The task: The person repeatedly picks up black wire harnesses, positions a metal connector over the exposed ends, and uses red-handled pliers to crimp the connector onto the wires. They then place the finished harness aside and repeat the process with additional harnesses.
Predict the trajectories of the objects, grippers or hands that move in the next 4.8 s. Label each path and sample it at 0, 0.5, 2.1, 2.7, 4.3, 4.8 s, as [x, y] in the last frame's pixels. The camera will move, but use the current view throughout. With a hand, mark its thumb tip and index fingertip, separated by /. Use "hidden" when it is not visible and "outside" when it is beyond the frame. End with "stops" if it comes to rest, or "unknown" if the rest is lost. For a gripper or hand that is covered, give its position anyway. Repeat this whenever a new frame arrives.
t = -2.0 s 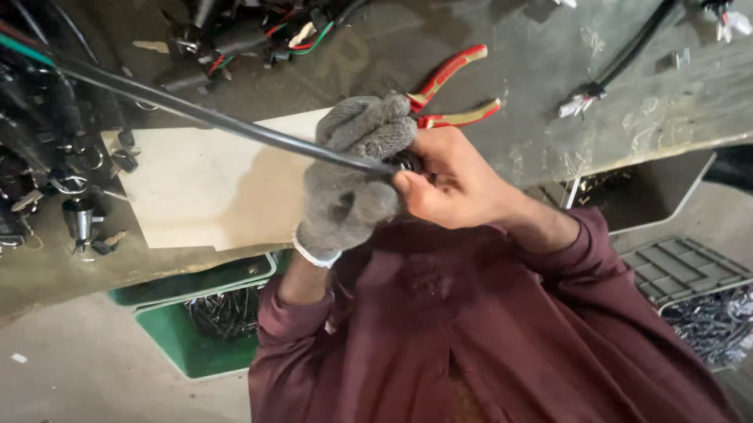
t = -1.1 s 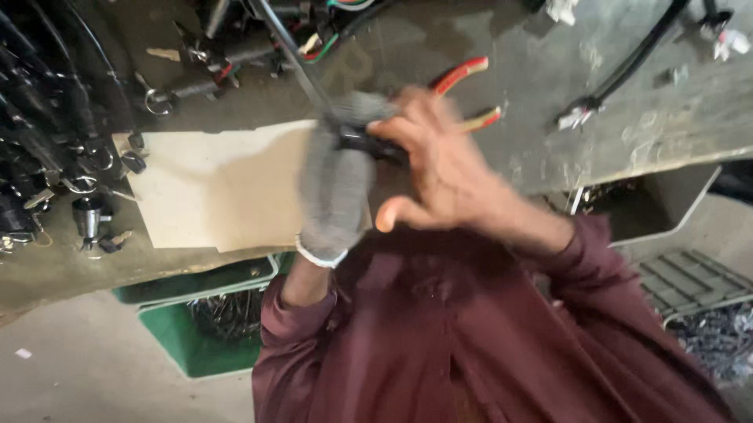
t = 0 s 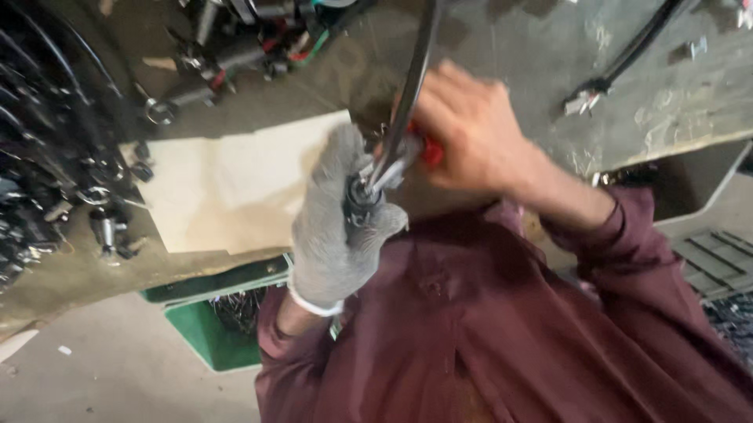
red-handled pliers: [414, 147] [431, 169] [431, 85] stops
black wire harness with lock barrel: [402, 112] [429, 114] hidden hidden hidden hidden
black wire harness with lock barrel: hidden hidden hidden [456, 68] [320, 127] [271, 240]
left hand: [404, 216]/[341, 139] [389, 178]/[364, 158] [184, 154]/[77, 134] [346, 178]/[364, 158] [328, 172]/[347, 132] [387, 183]/[364, 166]
right hand: [407, 155]/[409, 113] [431, 167]/[441, 143] unknown

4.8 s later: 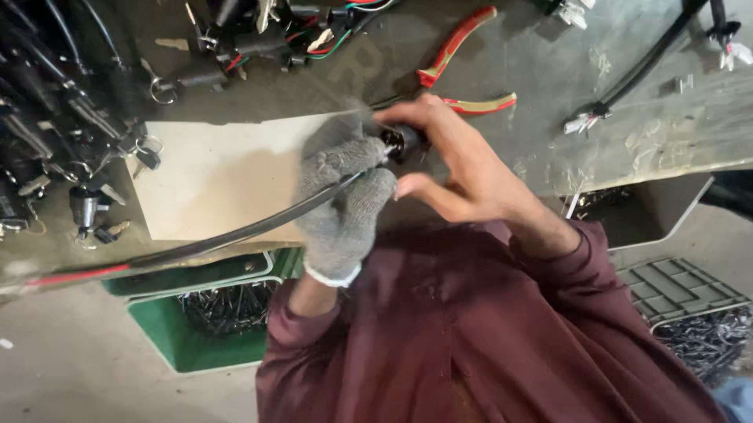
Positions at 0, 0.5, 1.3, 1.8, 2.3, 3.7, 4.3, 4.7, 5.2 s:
red-handled pliers: [438, 92] [438, 92] [438, 92] [438, 92] [438, 92] [433, 159] [436, 169] [450, 187] [432, 163]
black wire harness with lock barrel: [277, 220] [273, 155] [363, 75] [340, 117] [381, 78] [421, 121] [441, 117] [474, 193] [462, 117]
left hand: [391, 176]/[371, 158] [407, 161]/[382, 153] [418, 158]/[393, 123] [427, 203]/[429, 152] [412, 160]/[411, 137] [414, 200]/[369, 124] [385, 173]/[375, 141] [425, 234]/[425, 168] [396, 184]/[375, 125]
right hand: [408, 179]/[402, 124] [419, 163]/[411, 126] [423, 142]/[412, 139] [420, 193]/[422, 189] [431, 153]/[428, 108] [425, 167]/[422, 126] [423, 181]/[438, 148] [404, 175]/[431, 156] [422, 162]/[431, 129]

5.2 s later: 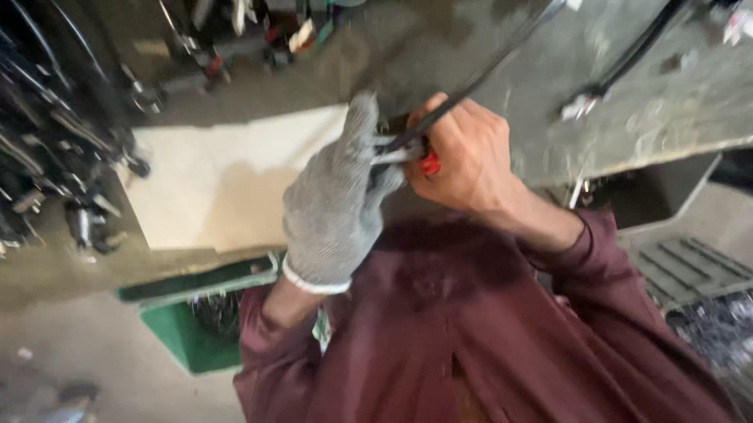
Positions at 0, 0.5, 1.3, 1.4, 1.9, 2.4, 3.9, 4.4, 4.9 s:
red-handled pliers: [421, 155] [433, 101] stops
black wire harness with lock barrel: hidden hidden [334, 328] [336, 208] [502, 242] [314, 100] [265, 186] [256, 172] [266, 155]
left hand: [383, 179]/[356, 118] [272, 147]/[184, 81] [344, 173]/[362, 164] [351, 193]/[361, 179] [497, 279]/[494, 263] [325, 153]/[349, 118] [393, 185]/[359, 152] [384, 174]/[357, 154] [392, 165]/[384, 139]

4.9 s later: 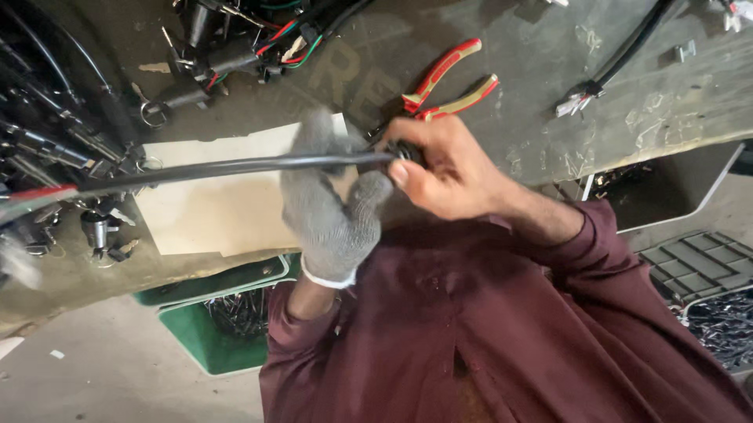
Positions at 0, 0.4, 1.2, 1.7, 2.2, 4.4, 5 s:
red-handled pliers: [426, 103] [426, 103] [425, 113] [404, 162] [401, 165] [411, 108] [411, 108]
black wire harness with lock barrel: [265, 163] [342, 211] [332, 99] [429, 134] [363, 126] hidden hidden
left hand: [385, 169]/[377, 144] [404, 226]/[407, 185] [352, 174]/[355, 156] [351, 222]/[357, 150] [391, 207]/[332, 145] [289, 168]/[209, 105] [363, 181]/[368, 157]
right hand: [397, 176]/[397, 171] [408, 211]/[392, 210] [424, 144]/[437, 79] [381, 164]/[404, 139] [398, 172]/[399, 140] [441, 54]/[429, 32] [368, 160]/[342, 163]

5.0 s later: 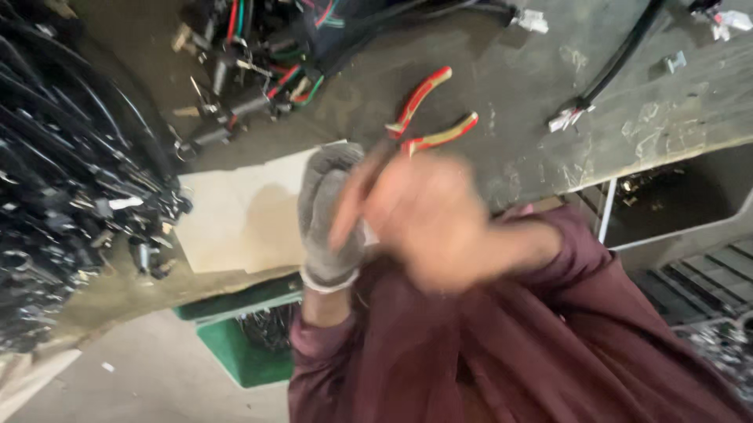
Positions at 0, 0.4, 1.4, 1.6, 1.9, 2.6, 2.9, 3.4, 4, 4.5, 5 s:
red-handled pliers: [409, 132] [409, 132] [409, 132] [409, 132] [409, 132] [409, 132] [409, 132] [409, 132] [409, 132] [437, 155] [416, 162]
black wire harness with lock barrel: [376, 170] [334, 218] [348, 166] [297, 192] [304, 217] [273, 177] [313, 123] [336, 222] [287, 123] [396, 133] [406, 134]
left hand: [375, 196]/[379, 174] [322, 209]/[319, 179] [340, 208]/[376, 212] [365, 181]/[364, 163] [382, 191]/[354, 167] [386, 182]/[371, 167] [389, 178]/[372, 157] [408, 241]/[407, 209] [342, 180]/[358, 164] [368, 213]/[383, 167] [408, 205]/[366, 144]
right hand: [365, 181]/[346, 184] [364, 232]/[377, 213] [439, 116]/[418, 104] [405, 194]/[388, 166] [400, 175]/[385, 145] [401, 188]/[380, 155] [397, 170]/[386, 170] [415, 228]/[410, 230] [390, 221]/[390, 128] [413, 172]/[425, 140] [401, 162]/[414, 134]

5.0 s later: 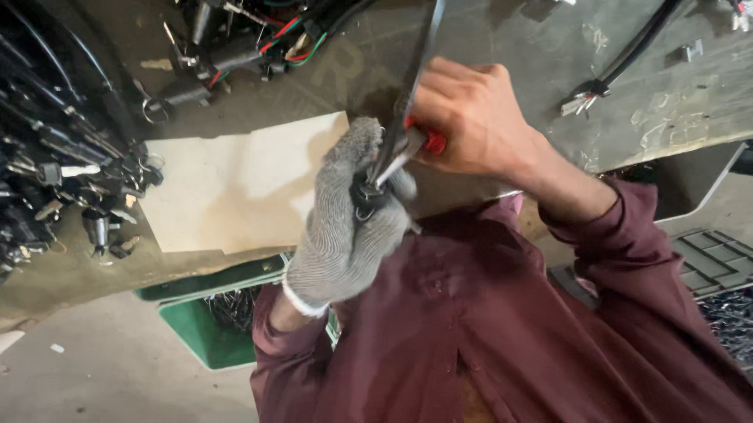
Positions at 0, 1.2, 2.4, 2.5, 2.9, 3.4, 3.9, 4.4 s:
red-handled pliers: [418, 139] [417, 169] [419, 104] stops
black wire harness with lock barrel: hidden hidden hidden hidden [408, 117] [363, 302] [456, 171] [426, 189]
left hand: [404, 188]/[358, 115] [394, 197]/[352, 138] [279, 145]/[202, 77] [273, 124]/[185, 62] [396, 208]/[397, 180] [302, 167]/[323, 143] [434, 204]/[459, 189] [428, 185]/[421, 145]
right hand: [394, 139]/[412, 108] [392, 171]/[407, 143] unknown

